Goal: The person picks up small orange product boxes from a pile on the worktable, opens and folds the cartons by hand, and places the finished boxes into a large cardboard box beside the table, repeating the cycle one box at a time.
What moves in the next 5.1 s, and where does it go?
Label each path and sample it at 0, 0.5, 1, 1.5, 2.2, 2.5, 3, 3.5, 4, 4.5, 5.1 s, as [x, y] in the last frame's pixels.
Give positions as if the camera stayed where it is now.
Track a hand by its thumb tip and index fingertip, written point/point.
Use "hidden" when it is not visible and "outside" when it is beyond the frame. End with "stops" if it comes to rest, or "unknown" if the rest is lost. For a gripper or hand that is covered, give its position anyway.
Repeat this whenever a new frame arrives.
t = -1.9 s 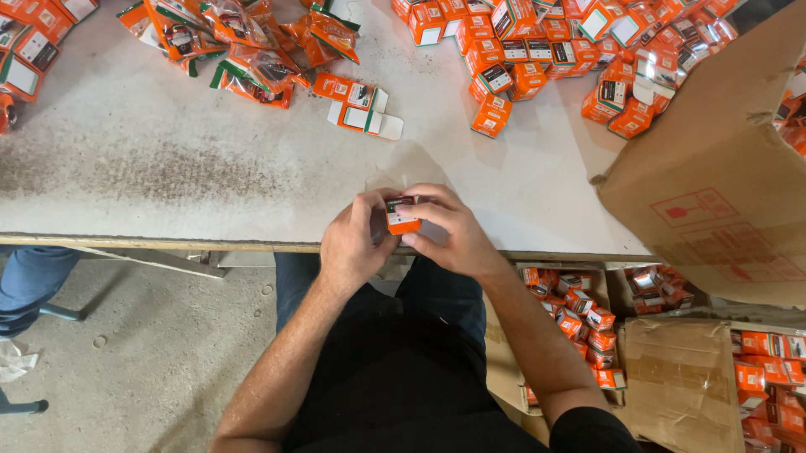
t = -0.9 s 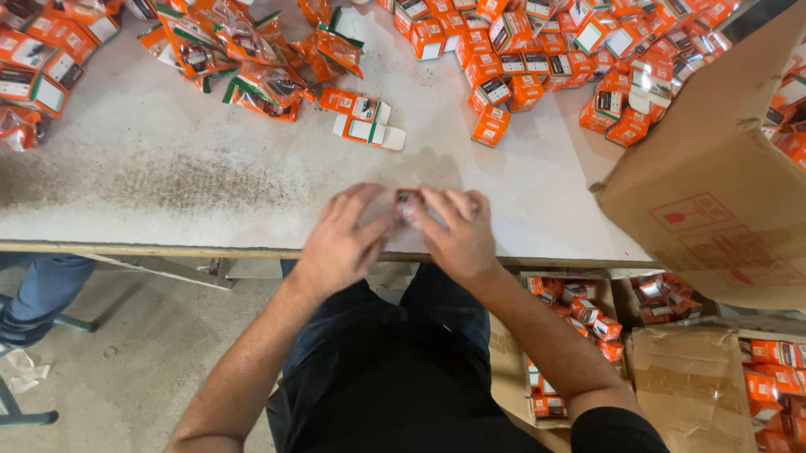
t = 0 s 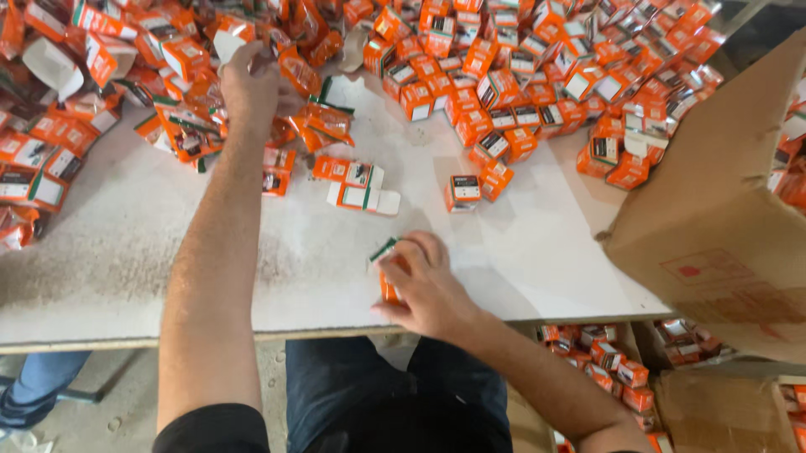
small orange product box: [234, 40] [300, 20] [411, 318] [405, 290] [403, 286] [399, 292] [404, 293] [407, 288] [407, 284] [407, 289] [409, 293]
orange plastic packet: [392, 276] [418, 284] [444, 292] [433, 291] [415, 290] [404, 292] [405, 294] [411, 289] hidden hidden hidden
left hand: [272, 51]/[261, 37] [284, 38]/[278, 25] [383, 321]/[395, 303] [410, 301]/[390, 281] [403, 305]/[399, 256] [408, 307]/[400, 262] [408, 307]/[400, 270] [406, 309]/[406, 283] [408, 303]/[403, 282] [403, 307]/[388, 295] [402, 315]/[404, 300]
right hand: [377, 308]/[381, 263] [414, 300]/[385, 279] [422, 283]/[426, 251] [418, 265]/[425, 244] [416, 307]/[401, 277] [406, 306]/[396, 283] [412, 287]/[412, 271] [410, 301]/[418, 267] [421, 295]/[412, 271] [413, 311]/[405, 284] [415, 316]/[409, 294]

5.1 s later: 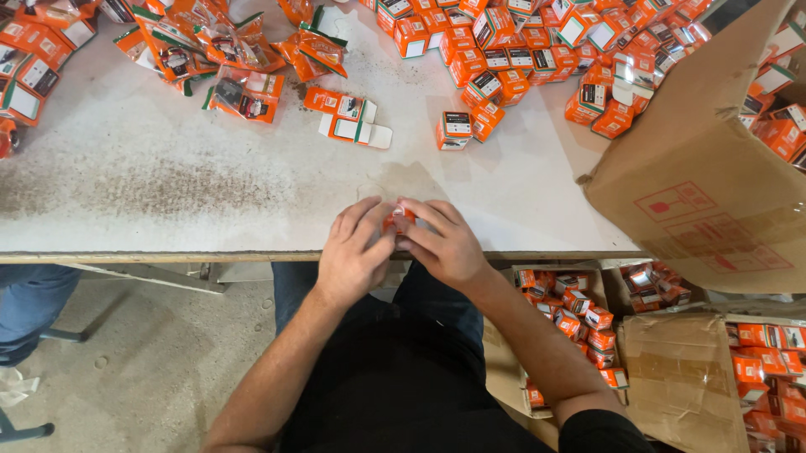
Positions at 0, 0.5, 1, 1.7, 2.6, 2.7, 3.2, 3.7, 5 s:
small orange product box: [399, 221] [437, 126] stops
small orange product box: hidden hidden outside outside [396, 210] [396, 210] [391, 205] [385, 204] [388, 200]
orange plastic packet: [321, 49] [320, 50] [367, 203] [429, 251] [437, 228] [438, 225] [442, 213] [396, 208] [395, 198]
left hand: [391, 244]/[394, 227] [303, 54]/[305, 36] [342, 146]/[343, 135] outside [372, 226]/[374, 215] [378, 236]/[369, 225] [391, 228]/[382, 184] [392, 232]/[385, 184] [389, 233]/[389, 195]
right hand: [403, 247]/[399, 223] [432, 202]/[435, 175] [358, 223]/[362, 176] [399, 253]/[414, 247] [418, 195]/[420, 188] [415, 198]/[419, 191] [435, 235]/[458, 193] [400, 225]/[384, 208] [401, 221]/[406, 181]

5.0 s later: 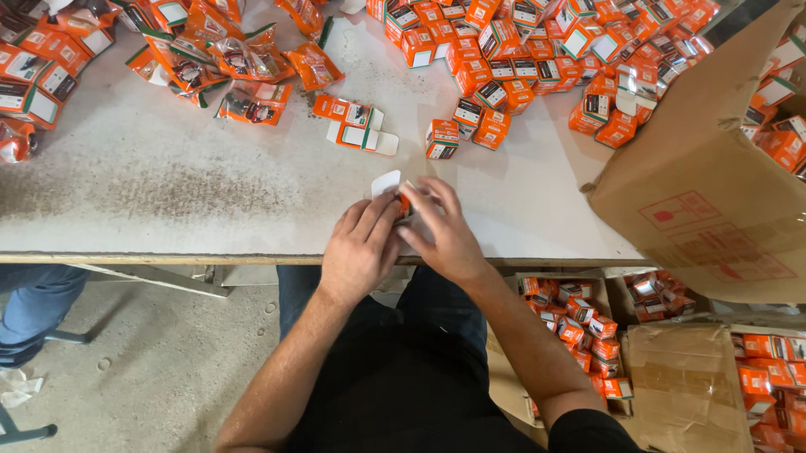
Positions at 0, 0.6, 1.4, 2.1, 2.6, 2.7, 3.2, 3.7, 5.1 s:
small orange product box: [394, 205] [395, 207] [396, 223] [407, 197] [463, 153] stops
small orange product box: hidden hidden hidden hidden outside outside outside outside [388, 204]
orange plastic packet: [254, 102] [254, 102] [254, 102] [254, 102] [367, 173] [353, 177] hidden hidden [443, 233]
left hand: [395, 238]/[396, 201] [386, 241]/[397, 214] [384, 240]/[370, 223] [358, 229]/[368, 205] [334, 168]/[340, 162] [316, 90]/[314, 87] [253, 6]/outside [263, 14]/outside [389, 229]/[383, 187]
right hand: [406, 226]/[412, 187] [409, 224]/[405, 199] [405, 237]/[393, 214] [430, 207]/[417, 180] [348, 214]/[345, 162] [347, 220]/[342, 169] [378, 206]/[378, 193] [372, 202]/[365, 181] [429, 246]/[448, 199]

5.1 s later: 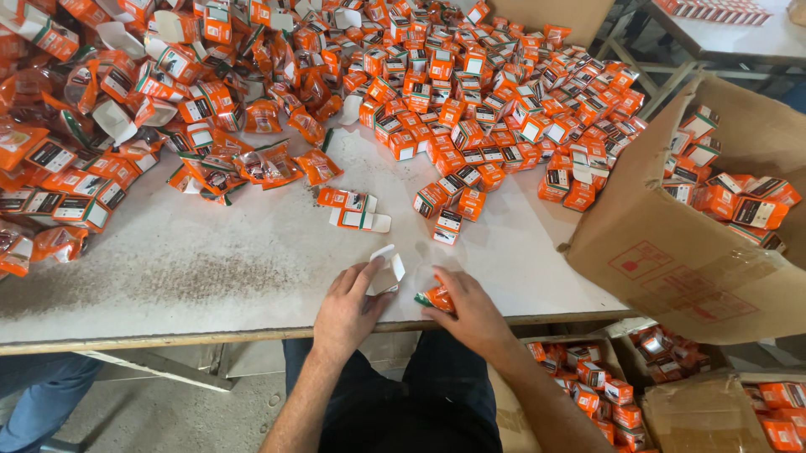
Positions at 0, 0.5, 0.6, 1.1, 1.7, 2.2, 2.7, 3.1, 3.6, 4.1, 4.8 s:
orange plastic packet: [437, 298] [383, 275] [380, 274] [385, 278] [382, 284] [383, 279] hidden hidden hidden hidden hidden
left hand: [387, 297]/[379, 260] [387, 300]/[374, 257] [386, 302]/[371, 257] [387, 299]/[378, 274] [391, 300]/[378, 270] [387, 300]/[372, 273] [383, 300]/[383, 276] [382, 302]/[382, 283] [381, 304]/[371, 283] [384, 302]/[383, 286] [380, 314]/[384, 299]
right hand: [426, 311]/[438, 267] [395, 297]/[383, 270] [388, 298]/[384, 278] [398, 301]/[388, 265] [386, 285]/[384, 271] [386, 287]/[383, 266] [392, 286]/[392, 262] [397, 284]/[389, 266] [393, 299]/[385, 278] [392, 292]/[386, 281] [398, 303]/[393, 290]

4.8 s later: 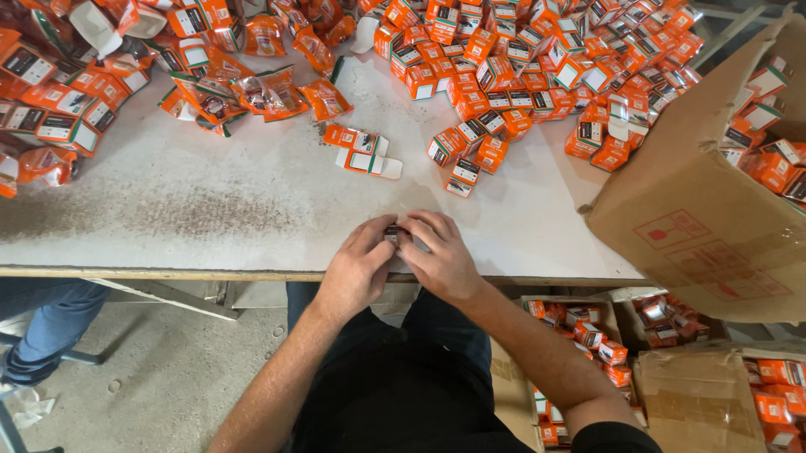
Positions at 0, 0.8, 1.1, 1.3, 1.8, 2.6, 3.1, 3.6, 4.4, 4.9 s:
small orange product box: [397, 237] [449, 143] stops
small orange product box: hidden hidden [201, 50] [200, 48] [193, 52] [395, 223] [399, 231] stops
orange plastic packet: [272, 94] [339, 158] [358, 202] [348, 212] [375, 219] [423, 232] [429, 229] [444, 236] [405, 235] [401, 238]
left hand: [385, 263]/[390, 249] [333, 155]/[337, 153] [217, 47]/[189, 22] [222, 51]/[184, 33] [238, 49]/[188, 41] [390, 252]/[389, 224] [395, 260]/[384, 235] [403, 258]/[397, 212] [406, 264]/[402, 225] [407, 262]/[395, 226]
right hand: [405, 254]/[401, 240] [339, 207]/[338, 146] [346, 220]/[352, 200] [349, 223]/[341, 210] [338, 228]/[345, 226] [406, 224]/[405, 206] [417, 224]/[420, 214] [442, 258]/[455, 223] [416, 226]/[413, 219] [409, 237]/[408, 228]

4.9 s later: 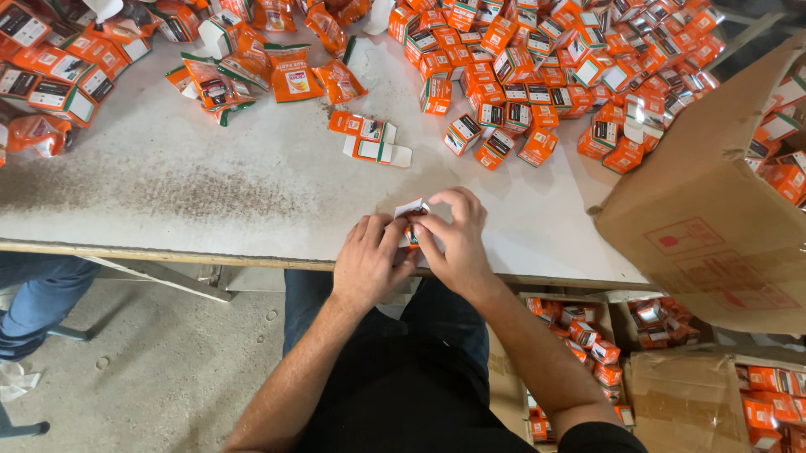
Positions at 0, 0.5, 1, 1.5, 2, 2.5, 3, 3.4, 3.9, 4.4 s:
left hand: [413, 254]/[404, 218] [407, 250]/[400, 232] [406, 251]/[410, 223] [410, 254]/[412, 223] [413, 253]/[418, 228] [413, 252]/[413, 231] [416, 255]/[414, 236] [415, 255]/[412, 236] [417, 250]/[404, 240] [419, 253]/[403, 225]
right hand: [418, 230]/[416, 220] [410, 225]/[405, 217] [424, 228]/[424, 208] [436, 226]/[432, 216] [438, 237]/[442, 214] [432, 245]/[420, 223] [430, 233]/[442, 211] [421, 235]/[423, 226] [428, 240]/[418, 216] [427, 241]/[423, 224]

